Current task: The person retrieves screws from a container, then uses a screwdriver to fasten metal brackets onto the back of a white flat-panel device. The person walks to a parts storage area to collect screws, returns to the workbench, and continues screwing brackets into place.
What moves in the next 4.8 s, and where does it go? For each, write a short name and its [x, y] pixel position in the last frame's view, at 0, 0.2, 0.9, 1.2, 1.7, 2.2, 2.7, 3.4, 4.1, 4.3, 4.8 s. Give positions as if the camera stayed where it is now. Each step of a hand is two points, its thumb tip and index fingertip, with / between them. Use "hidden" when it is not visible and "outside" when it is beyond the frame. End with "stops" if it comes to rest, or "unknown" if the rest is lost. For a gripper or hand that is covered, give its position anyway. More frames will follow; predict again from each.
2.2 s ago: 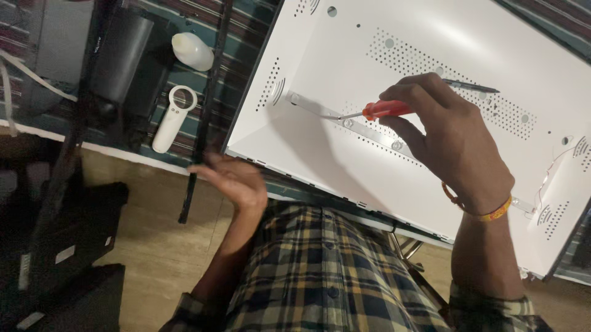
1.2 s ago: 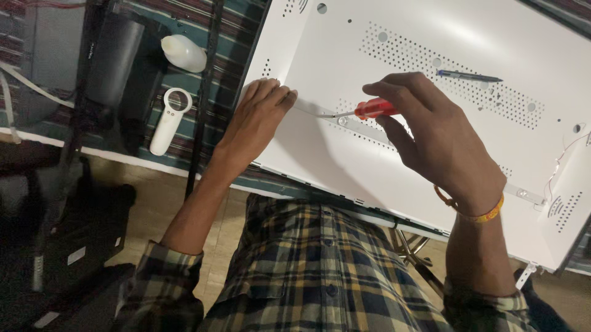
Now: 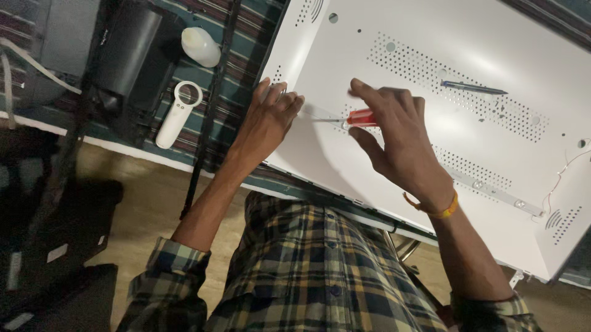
short red-handled screwdriver: [356, 118] [361, 114] [357, 119] [361, 116] [359, 123] [363, 126] [362, 129] [366, 118] [374, 123] [397, 130] [418, 159]
tiny dark screw: hidden hidden hidden hidden hidden hidden hidden hidden hidden [343, 119] [367, 128]
left hand: [291, 116]/[300, 99] [291, 116]/[299, 99] [298, 116]/[301, 100] [297, 116]/[303, 101] [298, 117]/[302, 103] [299, 119]/[304, 103] [301, 121]/[307, 105] [309, 113]/[313, 98] [307, 114]/[310, 99] [303, 116]/[305, 99] [330, 123]/[339, 119]
right hand: [347, 130]/[362, 86] [346, 128]/[371, 76] [339, 132]/[359, 97] [346, 123]/[366, 91] [339, 122]/[355, 99] [350, 136]/[361, 110] [361, 129]/[374, 120] [390, 126]/[365, 110] [370, 126]/[381, 106] [406, 143]/[420, 129] [428, 172]/[444, 171]

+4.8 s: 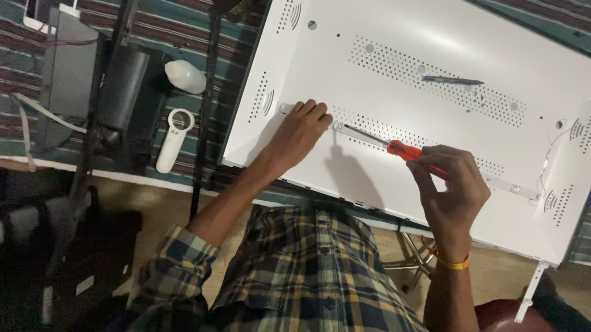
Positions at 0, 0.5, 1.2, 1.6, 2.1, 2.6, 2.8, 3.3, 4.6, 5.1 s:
short red-handled screwdriver: [399, 149] [454, 169] outside outside hidden hidden hidden hidden hidden hidden
long red-handled screwdriver: hidden hidden [581, 189] [581, 189] [575, 189] [566, 189] [524, 189] [482, 188] [479, 162] [455, 133]
tiny dark screw: [345, 125] [389, 134] hidden hidden hidden hidden hidden hidden hidden hidden
tiny dark screw: hidden hidden hidden hidden hidden hidden hidden [320, 136] [343, 111] [327, 101]
left hand: [316, 127]/[324, 122] [317, 127]/[321, 126] [302, 115]/[299, 116] [301, 106]/[294, 108] [311, 140]/[310, 131] [344, 154]/[348, 152] [337, 151]/[346, 147] [306, 135]/[319, 135] [283, 104]/[291, 93] [280, 105]/[291, 94]
right hand: [411, 161]/[425, 157] [438, 183]/[455, 180] outside [574, 224]/[581, 226] unknown

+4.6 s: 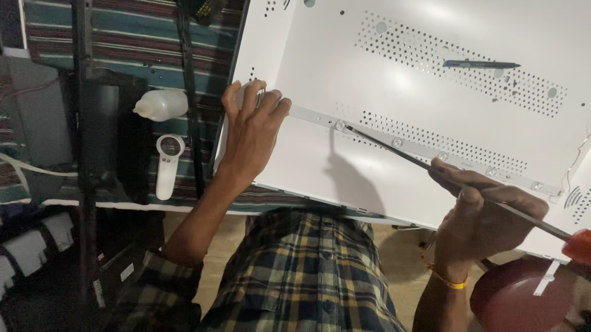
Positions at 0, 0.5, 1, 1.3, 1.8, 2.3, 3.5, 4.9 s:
long red-handled screwdriver: [513, 210] [484, 182] [437, 150] [412, 156] [397, 146] [392, 145] [376, 117] [387, 103]
white flat-panel housing: [436, 106] [436, 106] [436, 106] [436, 106] [436, 106] [436, 106] [429, 93] [428, 93]
tiny dark screw: [347, 126] [327, 121] [314, 117] [312, 117] [305, 123] [308, 131] hidden [312, 147]
left hand: [278, 115]/[286, 103] [275, 116]/[286, 103] [273, 108]/[264, 77] [240, 92]/[234, 79] [235, 99]/[233, 79] [217, 97]/[246, 88] [280, 120]/[303, 110] [281, 113]/[302, 103]
right hand: [473, 183]/[493, 190] [431, 157]/[457, 161] [394, 142]/[406, 126] [370, 138]/[391, 131] [355, 136]/[371, 118] [357, 129]/[364, 124] [338, 114]/[357, 113] [343, 111]/[356, 99]

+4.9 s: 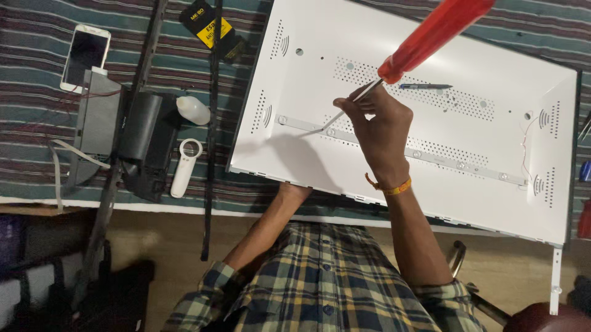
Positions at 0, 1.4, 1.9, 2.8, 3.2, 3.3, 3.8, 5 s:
tiny dark screw: [322, 130] [322, 128] [318, 127] [312, 130] [305, 128] [307, 128] [310, 127] [301, 125]
left hand: [289, 145]/[307, 138] [299, 152]/[311, 142] [317, 163]/[317, 150] [298, 157]/[314, 148] [301, 156]/[316, 149] [302, 156]/[316, 148] [300, 155]/[317, 149] [300, 152]/[317, 144]
right hand: [343, 100]/[351, 90] [340, 108]/[343, 85] [366, 84]/[418, 13] [428, 72]/[443, 47] [404, 67]/[411, 35] [403, 67]/[417, 49] [414, 64]/[436, 42] [397, 62]/[413, 51]

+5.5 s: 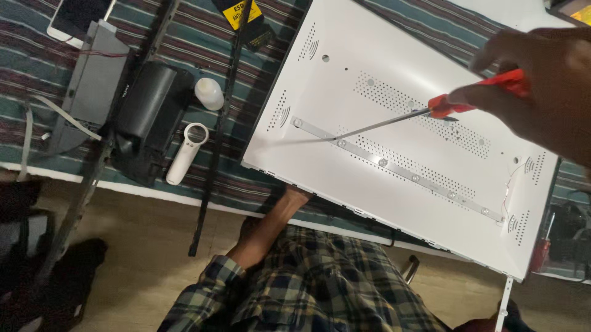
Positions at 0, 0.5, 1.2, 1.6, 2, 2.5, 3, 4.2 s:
long red-handled screwdriver: [417, 113] [420, 114] [430, 122] [505, 159] [542, 209] [545, 244] [518, 194] [494, 243]
white flat-panel housing: [406, 138] [405, 140] [405, 140] [402, 139] [415, 148] stops
tiny dark screw: [334, 138] [336, 139] [341, 140] [373, 137] [399, 166] [430, 187] hidden hidden
left hand: [299, 154]/[316, 150] [302, 157]/[318, 152] [295, 148]/[313, 143] [277, 162]/[291, 156] [321, 153]/[319, 147] [322, 138]/[323, 134] [342, 140]/[339, 136] [469, 239]/[459, 243]
right hand: [464, 100]/[480, 74] [460, 108]/[475, 81] [402, 120]/[417, 112] [453, 148]/[464, 146] [497, 191]/[504, 193] [520, 229]/[528, 229] [506, 196]/[500, 192] [480, 255]/[482, 243]

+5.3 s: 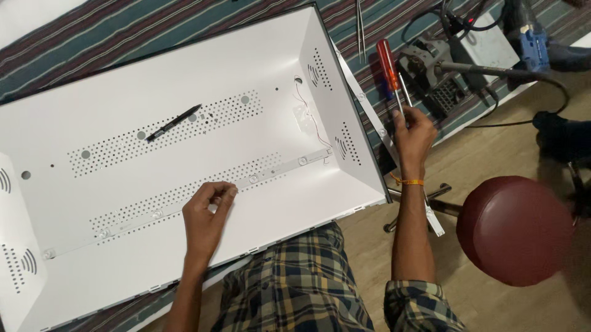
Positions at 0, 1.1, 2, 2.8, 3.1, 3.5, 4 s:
long red-handled screwdriver: [399, 103] [389, 118] [384, 88] [416, 73] [378, 97] [346, 117] [219, 179]
white flat-panel housing: [177, 164] [177, 164] [184, 158] [171, 174] stops
tiny dark screw: hidden hidden hidden hidden [191, 123] [187, 174] [129, 222]
left hand: [233, 192]/[231, 190] [145, 215]/[139, 216] outside/[14, 296] [180, 159]/[171, 154] [198, 129]/[194, 129] [183, 181]/[185, 174] [119, 233]/[131, 221]
right hand: [397, 111]/[404, 109] [381, 127]/[376, 125] [378, 103]/[375, 100] [405, 86]/[402, 79] [372, 110]/[372, 101] [359, 116]/[360, 112] [198, 178]/[212, 175]

